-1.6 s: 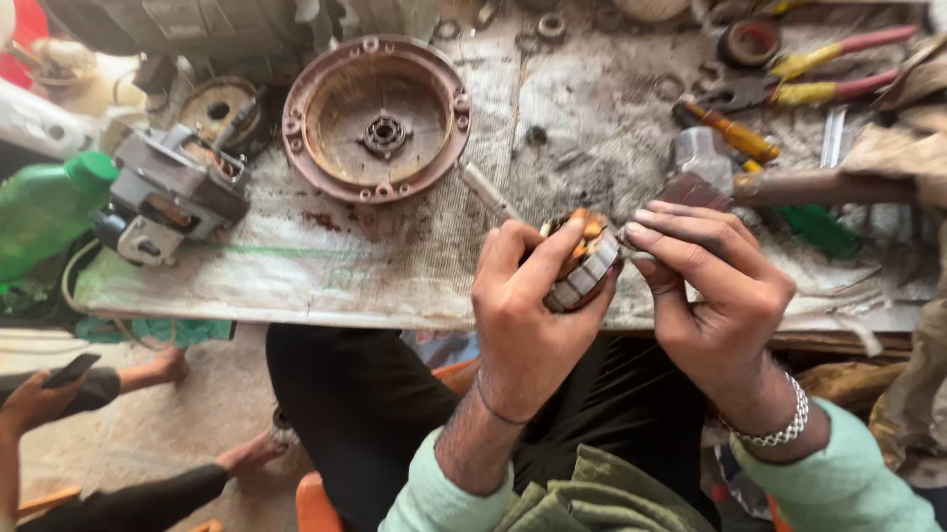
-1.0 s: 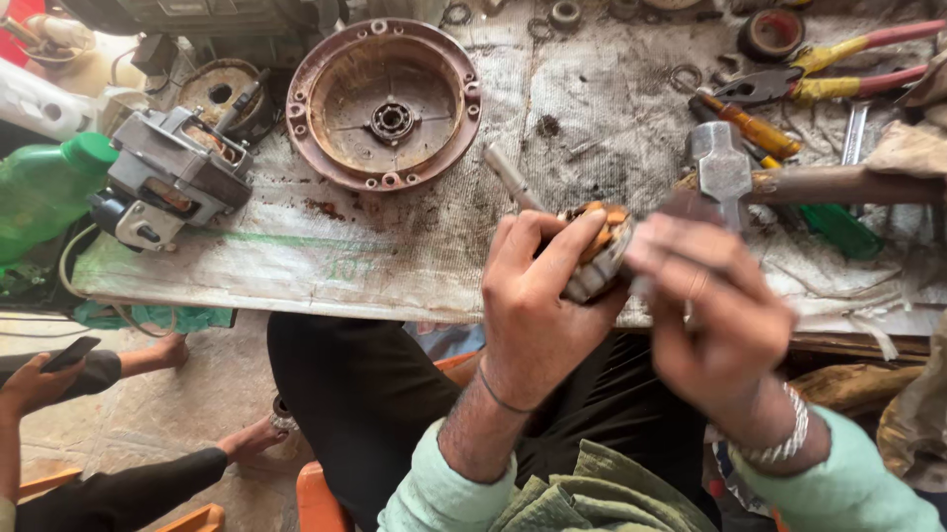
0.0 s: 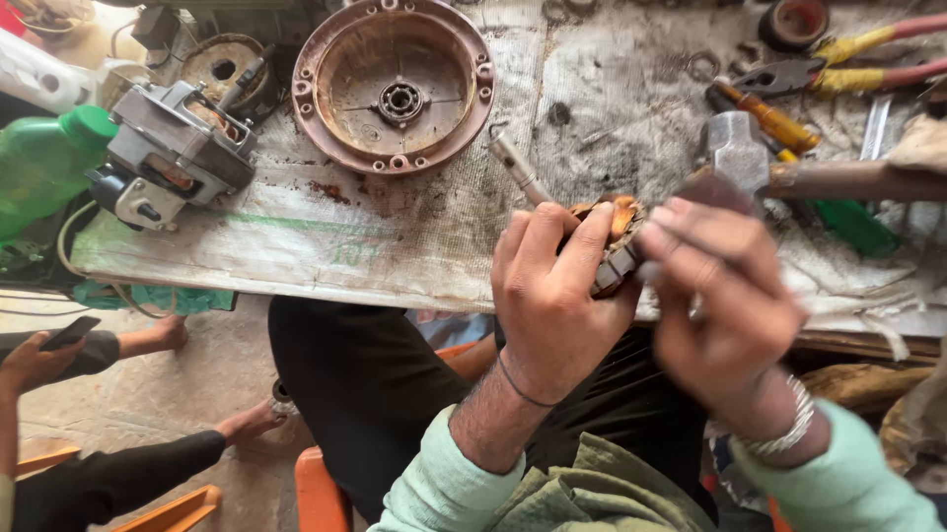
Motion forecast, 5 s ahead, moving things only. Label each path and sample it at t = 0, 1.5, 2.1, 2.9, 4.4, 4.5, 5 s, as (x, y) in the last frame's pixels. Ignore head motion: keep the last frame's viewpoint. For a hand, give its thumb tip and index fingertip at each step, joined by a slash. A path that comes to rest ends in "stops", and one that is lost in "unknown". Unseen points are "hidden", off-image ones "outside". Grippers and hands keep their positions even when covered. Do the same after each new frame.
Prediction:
copper-wound motor stator with shaft: (601, 244) (604, 234) (610, 235) (610, 235) (620, 241) (615, 241) (611, 237)
dark red sandpaper piece: (707, 199) (707, 203) (717, 196) (701, 226) (730, 183) stops
left hand: (629, 266)/(607, 204) (623, 254)/(615, 191) (629, 258)/(616, 197) (620, 265)/(621, 194) (647, 255)/(633, 198) (644, 256)/(627, 196) (643, 249)/(623, 189)
right hand: (654, 261)/(644, 233) (672, 255)/(652, 239) (662, 253)/(647, 236) (677, 285)/(647, 269) (700, 225)/(699, 208) (694, 227)/(695, 207) (692, 226)/(697, 205)

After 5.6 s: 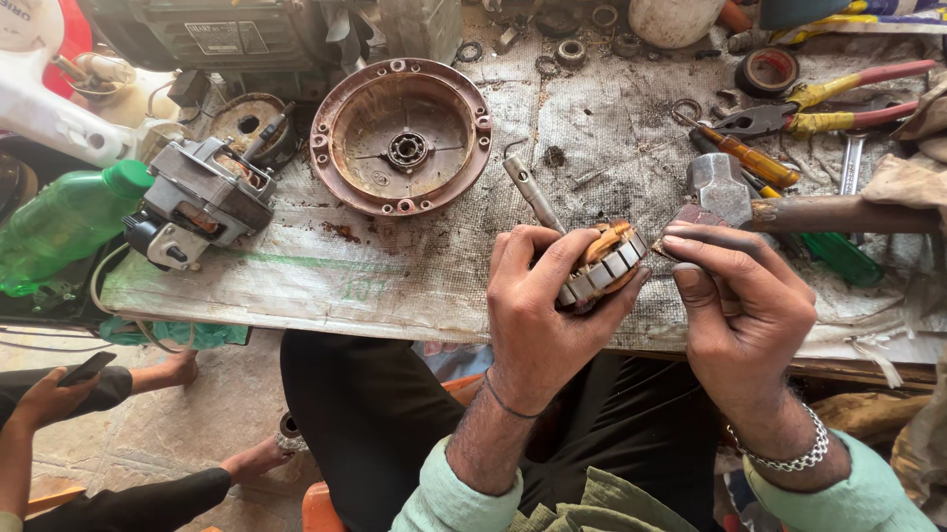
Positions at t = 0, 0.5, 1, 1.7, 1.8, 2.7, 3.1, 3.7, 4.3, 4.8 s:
copper-wound motor stator with shaft: (596, 265) (596, 263) (577, 265) (590, 273) (591, 274) (588, 277) (581, 277) (585, 277) (587, 277) (603, 277)
dark red sandpaper piece: (691, 225) (694, 224) (688, 224) (675, 251) (677, 236) (670, 237) (663, 253) (671, 254) (674, 239) (692, 239)
left hand: (638, 276)/(600, 230) (640, 275)/(599, 223) (616, 269)/(575, 231) (611, 291)/(597, 240) (622, 294)/(602, 243) (618, 298)/(595, 246) (606, 295)/(587, 241) (608, 294)/(589, 243) (616, 296)/(594, 242) (631, 296)/(609, 244)
right hand: (675, 258)/(673, 244) (680, 263)/(677, 243) (672, 257)/(672, 242) (637, 295)/(617, 280) (649, 286)/(629, 268) (640, 274)/(626, 258) (639, 297)/(621, 282) (638, 296)/(626, 283) (650, 287)/(638, 270) (654, 290)/(642, 267)

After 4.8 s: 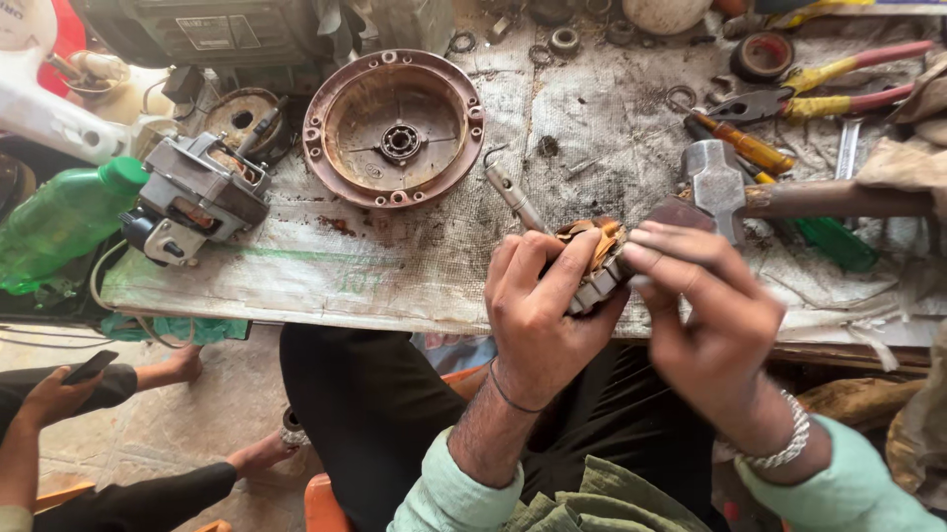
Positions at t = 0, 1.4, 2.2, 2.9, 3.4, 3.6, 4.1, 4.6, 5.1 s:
left hand: (618, 282)/(595, 230) (610, 294)/(597, 241) (611, 284)/(594, 229) (613, 288)/(595, 233) (616, 280)/(602, 231) (619, 282)/(603, 233) (625, 288)/(612, 222) (609, 288)/(600, 234) (601, 291)/(600, 231)
right hand: (640, 275)/(627, 252) (646, 260)/(644, 233) (630, 276)/(618, 256) (649, 282)/(626, 271) (645, 266)/(632, 240) (643, 271)/(632, 252) (647, 261)/(647, 242) (651, 279)/(641, 257) (643, 286)/(629, 263)

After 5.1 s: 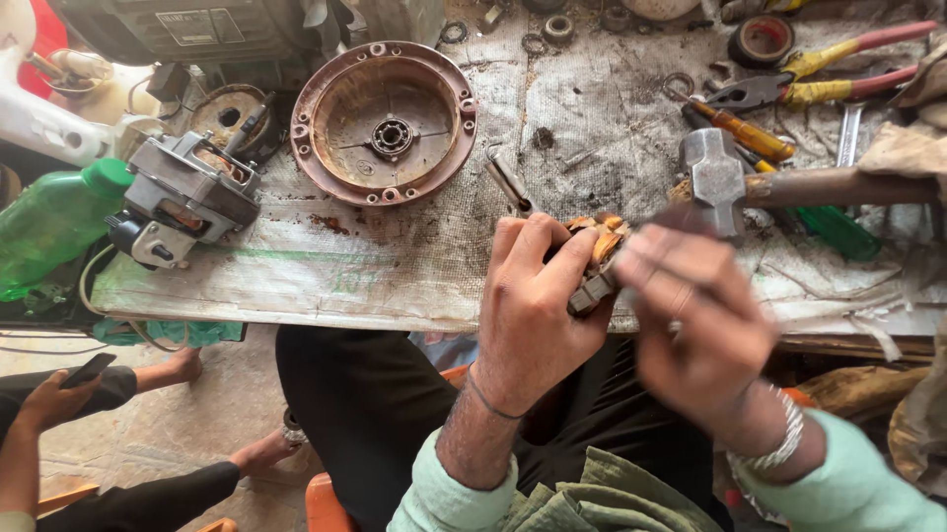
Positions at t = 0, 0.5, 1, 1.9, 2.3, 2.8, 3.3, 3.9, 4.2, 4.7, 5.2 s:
dark red sandpaper piece: (679, 226) (685, 222) (682, 217) (681, 229) (672, 250) (686, 225) (683, 234) (660, 262) (685, 220) (679, 223) (685, 239)
left hand: (599, 288)/(597, 227) (602, 285)/(599, 228) (601, 281)/(596, 226) (595, 291)/(593, 230) (598, 292)/(596, 231) (621, 276)/(602, 217) (604, 285)/(599, 224) (604, 288)/(599, 224) (609, 281)/(602, 223) (604, 281)/(600, 228) (600, 290)/(598, 229)
right hand: (642, 283)/(627, 260) (647, 279)/(635, 253) (641, 276)/(631, 251) (651, 290)/(618, 275) (627, 297)/(609, 288) (647, 266)/(645, 252) (645, 279)/(636, 263) (627, 310)/(602, 296) (648, 273)/(631, 257) (643, 275)/(630, 260) (661, 286)/(630, 275)

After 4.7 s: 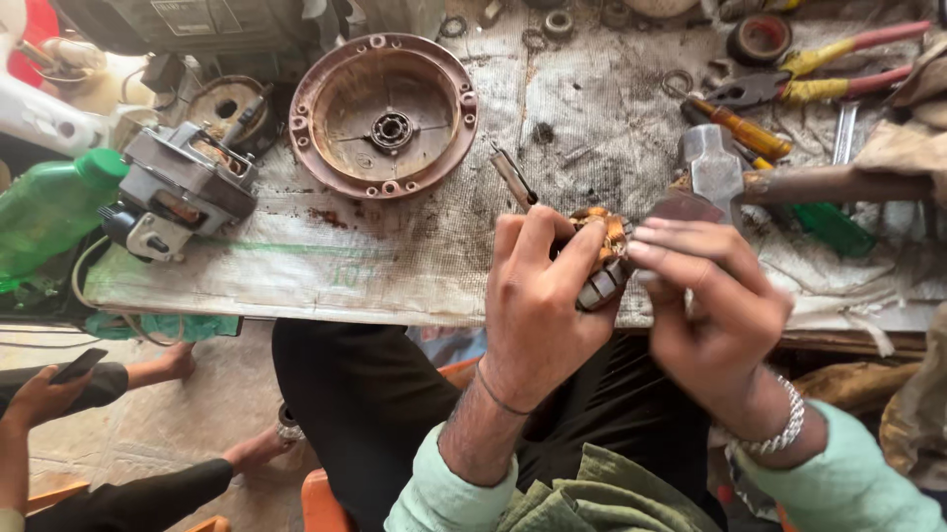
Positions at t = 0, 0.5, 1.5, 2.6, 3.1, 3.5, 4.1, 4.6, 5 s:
copper-wound motor stator with shaft: (590, 254) (589, 253) (595, 251) (591, 255) (589, 255) (570, 250) (580, 247) stops
dark red sandpaper piece: (682, 214) (688, 231) (680, 248) (695, 211) (684, 218) (665, 213) (668, 205) stops
left hand: (606, 274)/(603, 220) (603, 282)/(601, 221) (607, 283)/(603, 214) (615, 272)/(599, 219) (611, 269)/(583, 196) (605, 251)/(543, 185) (614, 261)/(578, 210) (620, 254)/(566, 208) (620, 267)/(579, 220)
right hand: (646, 267)/(634, 251) (664, 278)/(633, 267) (654, 308)/(619, 290) (658, 247)/(655, 235) (643, 261)/(643, 246) (625, 250)/(625, 235) (632, 239)/(636, 219) (636, 238)/(637, 217) (639, 237)/(641, 210)

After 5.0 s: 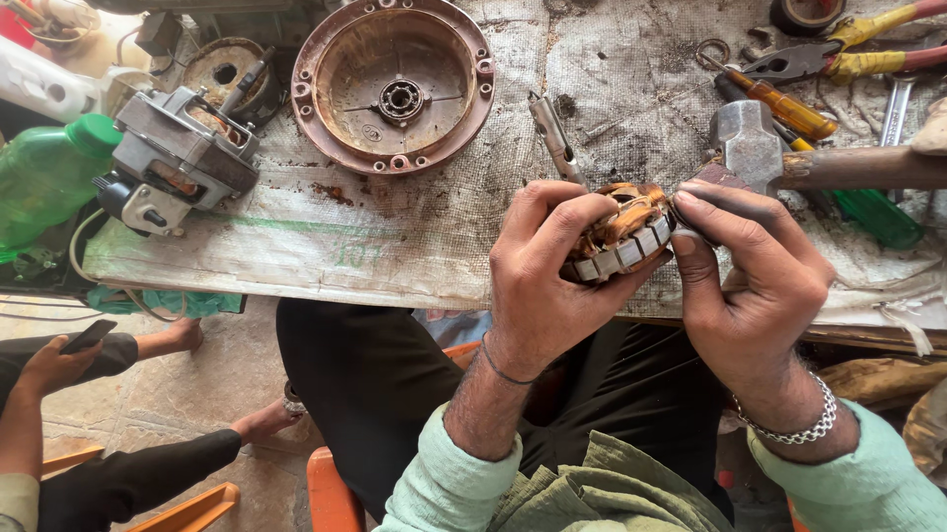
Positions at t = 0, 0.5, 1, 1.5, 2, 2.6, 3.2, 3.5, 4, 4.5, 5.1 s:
copper-wound motor stator with shaft: (616, 232) (613, 232) (619, 232) (624, 238) (626, 234) (630, 240) stops
dark red sandpaper piece: (715, 185) (724, 193) (725, 185) (730, 204) (723, 230) (738, 226) (754, 221) (723, 236) (715, 248) (730, 233) (734, 236)
left hand: (653, 256)/(611, 203) (648, 257)/(608, 203) (650, 260)/(614, 216) (658, 273)/(645, 208) (656, 284)/(652, 214) (652, 275)/(648, 217) (664, 272)/(651, 219) (663, 276)/(658, 217) (660, 277)/(653, 223) (661, 275)/(657, 219) (668, 272)/(660, 220)
right hand: (676, 223)/(683, 193) (664, 244)/(676, 222) (679, 228)/(684, 212) (677, 245)/(671, 232) (667, 271)/(657, 260) (663, 274)/(656, 263) (685, 250)/(677, 241) (667, 279)/(656, 265) (665, 287)/(640, 274) (684, 288)/(658, 275) (682, 279)/(664, 268)

